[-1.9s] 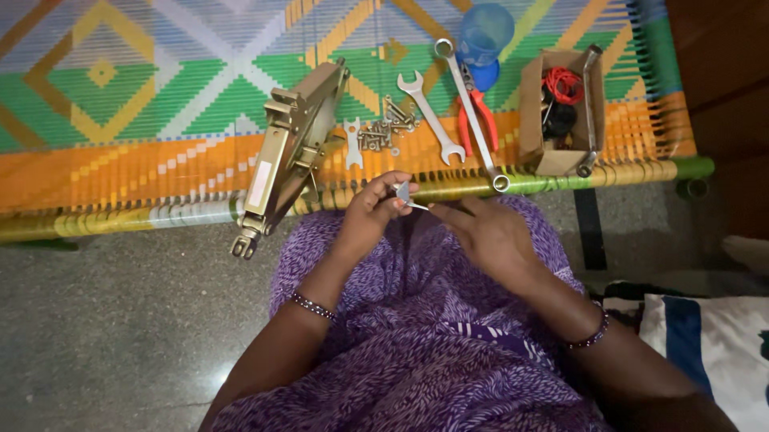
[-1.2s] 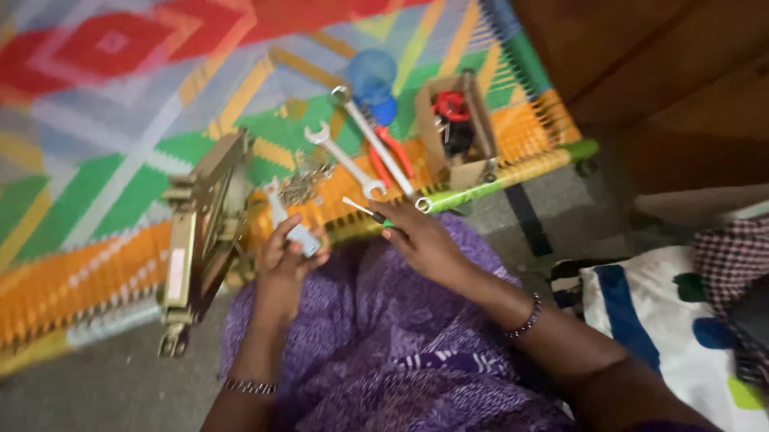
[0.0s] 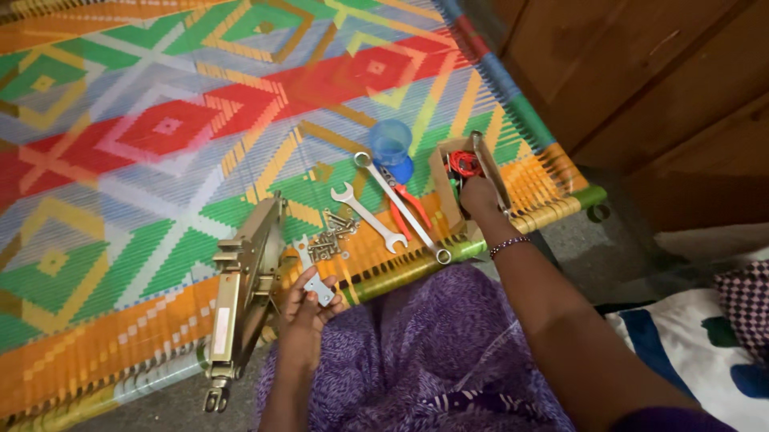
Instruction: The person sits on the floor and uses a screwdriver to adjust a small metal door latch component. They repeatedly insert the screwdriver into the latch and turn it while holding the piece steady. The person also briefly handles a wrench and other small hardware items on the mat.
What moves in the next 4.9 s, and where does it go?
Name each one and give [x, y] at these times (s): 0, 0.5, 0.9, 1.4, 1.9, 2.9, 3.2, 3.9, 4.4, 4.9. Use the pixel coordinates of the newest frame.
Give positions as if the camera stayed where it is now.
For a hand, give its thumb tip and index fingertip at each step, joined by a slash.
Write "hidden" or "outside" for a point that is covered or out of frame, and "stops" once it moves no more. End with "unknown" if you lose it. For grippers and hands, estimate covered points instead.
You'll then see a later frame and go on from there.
black-handled screwdriver: hidden hidden hidden hidden hidden [454, 164] [471, 152] [367, 297] stops
right hand: [466, 186]/[470, 190] [469, 189]/[477, 188] [469, 196]/[473, 194] [463, 187]/[473, 186] [463, 191]/[474, 172] [451, 173]/[453, 151] [459, 156]/[458, 146] [378, 307]/[360, 292] [379, 314]/[361, 302] [378, 312]/[361, 299]

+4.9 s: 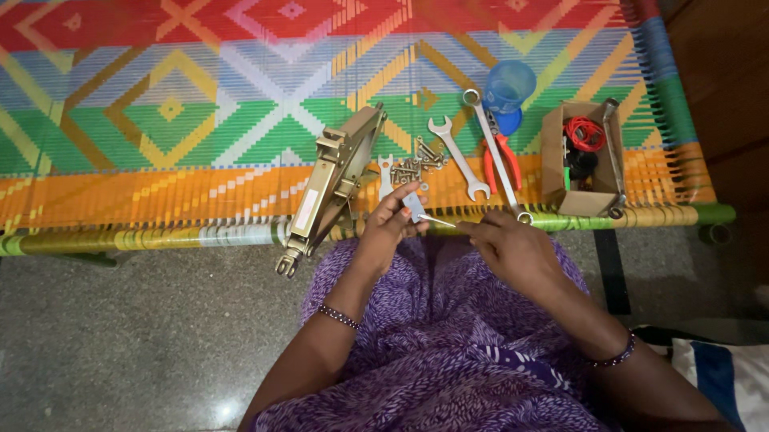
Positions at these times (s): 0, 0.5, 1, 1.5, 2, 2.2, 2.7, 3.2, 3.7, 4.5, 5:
small gray metal latch: [413, 206] [415, 206] [418, 210] [416, 214] [417, 215] [417, 215] [416, 212] [417, 213] [421, 218] stops
black-handled screwdriver: [469, 229] [472, 232] [469, 232] [455, 238] [471, 241] [478, 241] [478, 225] [480, 216] [473, 231] [479, 224] [473, 230]
left hand: [408, 208]/[415, 185] [414, 213]/[417, 186] [415, 216]/[419, 190] [412, 214]/[417, 190] [413, 216]/[419, 190] [414, 216]/[419, 189] [411, 213]/[413, 184] [410, 210]/[418, 199] [416, 212]/[424, 203] stops
right hand: [476, 241]/[462, 224] [471, 242]/[463, 220] [482, 244]/[463, 226] [473, 259]/[455, 228] [485, 258]/[462, 228] [486, 259]/[470, 229] [488, 235]/[488, 200] [498, 220]/[501, 205] [496, 240]/[491, 243] [485, 226]/[491, 213] [484, 238]/[497, 215]

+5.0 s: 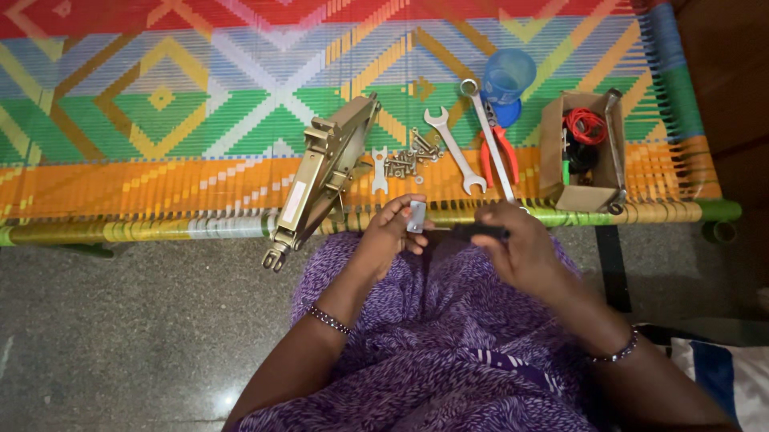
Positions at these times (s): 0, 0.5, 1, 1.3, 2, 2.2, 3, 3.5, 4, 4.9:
small gray metal latch: [416, 216] [419, 212] [420, 214] [416, 207] [340, 211] [405, 205] [443, 205] [450, 211] [445, 213] [434, 217]
black-handled screwdriver: [464, 230] [480, 208] [476, 219] [483, 215] [557, 200] [581, 225] [584, 240] [588, 243] [567, 262] [542, 269]
left hand: [408, 209]/[422, 200] [419, 218]/[417, 195] [418, 217]/[420, 194] [408, 210]/[413, 190] [334, 224]/[342, 185] [402, 214]/[410, 173] [444, 219]/[440, 166] [452, 224]/[451, 184] [452, 223]/[446, 198] [437, 216]/[429, 207]
right hand: [475, 239]/[489, 216] [495, 207]/[510, 180] [498, 224]/[498, 202] [514, 219]/[516, 193] [614, 200]/[623, 162] [641, 235]/[654, 194] [644, 255]/[667, 221] [647, 260]/[674, 228] [607, 284]/[641, 256] [553, 289]/[599, 293]

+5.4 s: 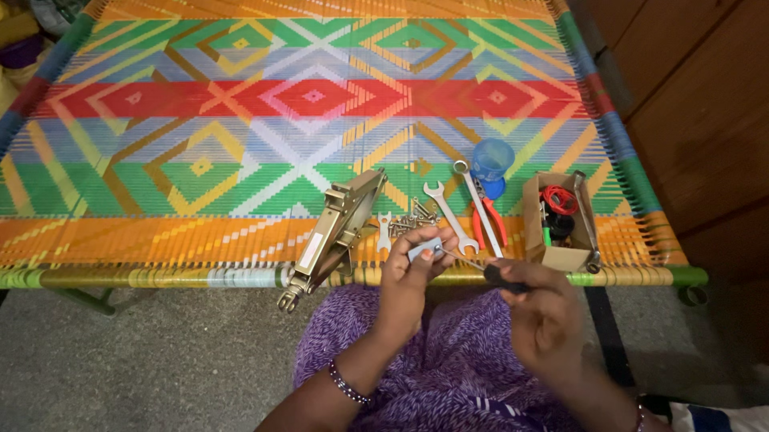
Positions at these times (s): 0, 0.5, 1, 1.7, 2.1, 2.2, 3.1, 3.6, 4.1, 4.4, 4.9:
small gray metal latch: [425, 250] [429, 264] [431, 265] [427, 246] [428, 247] [430, 248] [433, 250] [440, 253] [452, 271] [453, 268] [449, 259]
black-handled screwdriver: [494, 275] [486, 300] [547, 245] [517, 248] [508, 253] [507, 255] [496, 253] [499, 260] [504, 290] [521, 281] [533, 251]
left hand: [428, 248]/[434, 234] [432, 257]/[442, 253] [435, 258]/[447, 258] [432, 253]/[436, 229] [432, 254]/[436, 228] [435, 256]/[439, 228] [440, 258]/[447, 241] [447, 259]/[452, 242] [454, 278]/[470, 269] [456, 274]/[471, 265] [453, 265]/[464, 252]
right hand: [507, 290]/[523, 294] [511, 346]/[521, 335] [578, 252]/[591, 232] [537, 258]/[565, 223] [524, 265]/[555, 237] [524, 265]/[554, 242] [503, 261]/[533, 243] [499, 269]/[542, 258] [518, 318]/[549, 326] [525, 293]/[531, 287] [543, 248]/[581, 229]

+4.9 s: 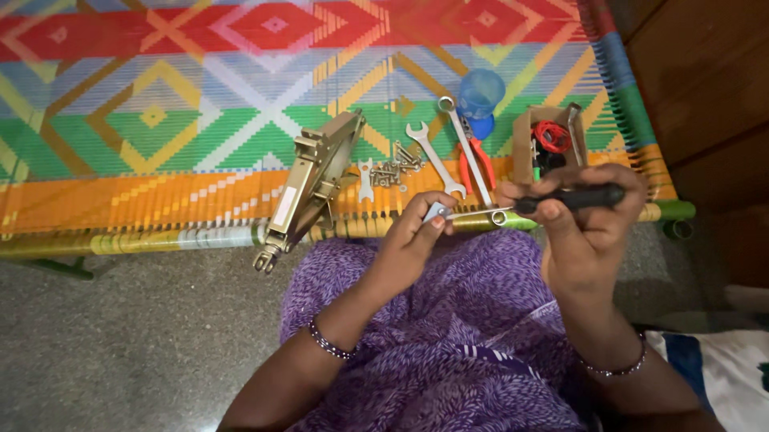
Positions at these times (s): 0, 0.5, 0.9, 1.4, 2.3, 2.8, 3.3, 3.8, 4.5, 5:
small gray metal latch: [436, 212] [436, 212] [433, 210] [434, 214] [431, 210] [430, 213] [431, 215] [432, 216] [439, 223] [448, 227]
black-handled screwdriver: [530, 205] [527, 207] [517, 211] [511, 234] [545, 194] [512, 215] [505, 222] [507, 233] [517, 211] [521, 218]
left hand: [441, 218]/[453, 205] [442, 217]/[453, 202] [443, 216]/[449, 199] [442, 218]/[448, 202] [435, 220]/[442, 186] [438, 222]/[447, 198] [442, 224]/[450, 198] [442, 229]/[451, 203] [447, 234]/[460, 206] [453, 237]/[463, 207]
right hand: [542, 202]/[586, 179] [536, 203]/[578, 191] [523, 212]/[571, 196] [511, 241]/[532, 229] [565, 192]/[601, 174] [516, 223]/[562, 200] [504, 234]/[544, 209] [503, 244]/[532, 229] [525, 220]/[579, 184] [536, 215]/[574, 200]

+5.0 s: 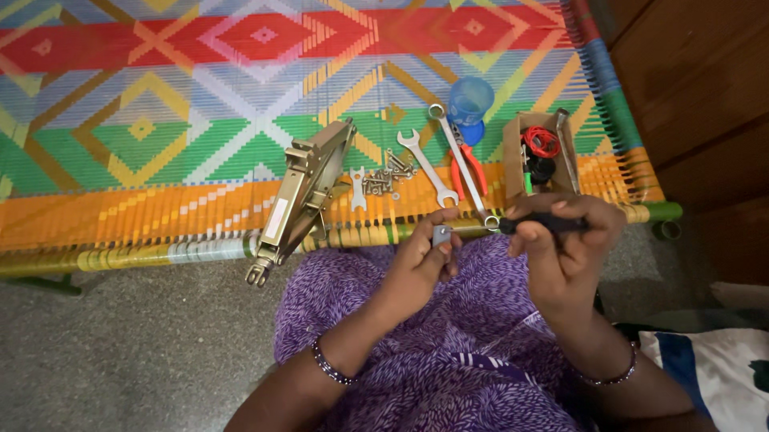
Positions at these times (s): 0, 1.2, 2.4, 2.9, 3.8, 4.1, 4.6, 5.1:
black-handled screwdriver: [512, 226] [542, 181] [547, 212] [555, 216] [545, 221] [543, 238] [538, 233] [538, 231]
left hand: [446, 245]/[456, 215] [439, 238]/[458, 223] [452, 251]/[459, 203] [442, 231]/[460, 204] [443, 234]/[454, 202] [439, 230]/[455, 204] [430, 225]/[456, 208] [437, 232]/[454, 207]
right hand: [526, 223]/[563, 208] [582, 161]/[581, 137] [591, 201]/[609, 178] [611, 224]/[630, 194] [583, 218]/[617, 200] [575, 250]/[596, 223] [558, 251]/[581, 226] [539, 234]/[601, 216]

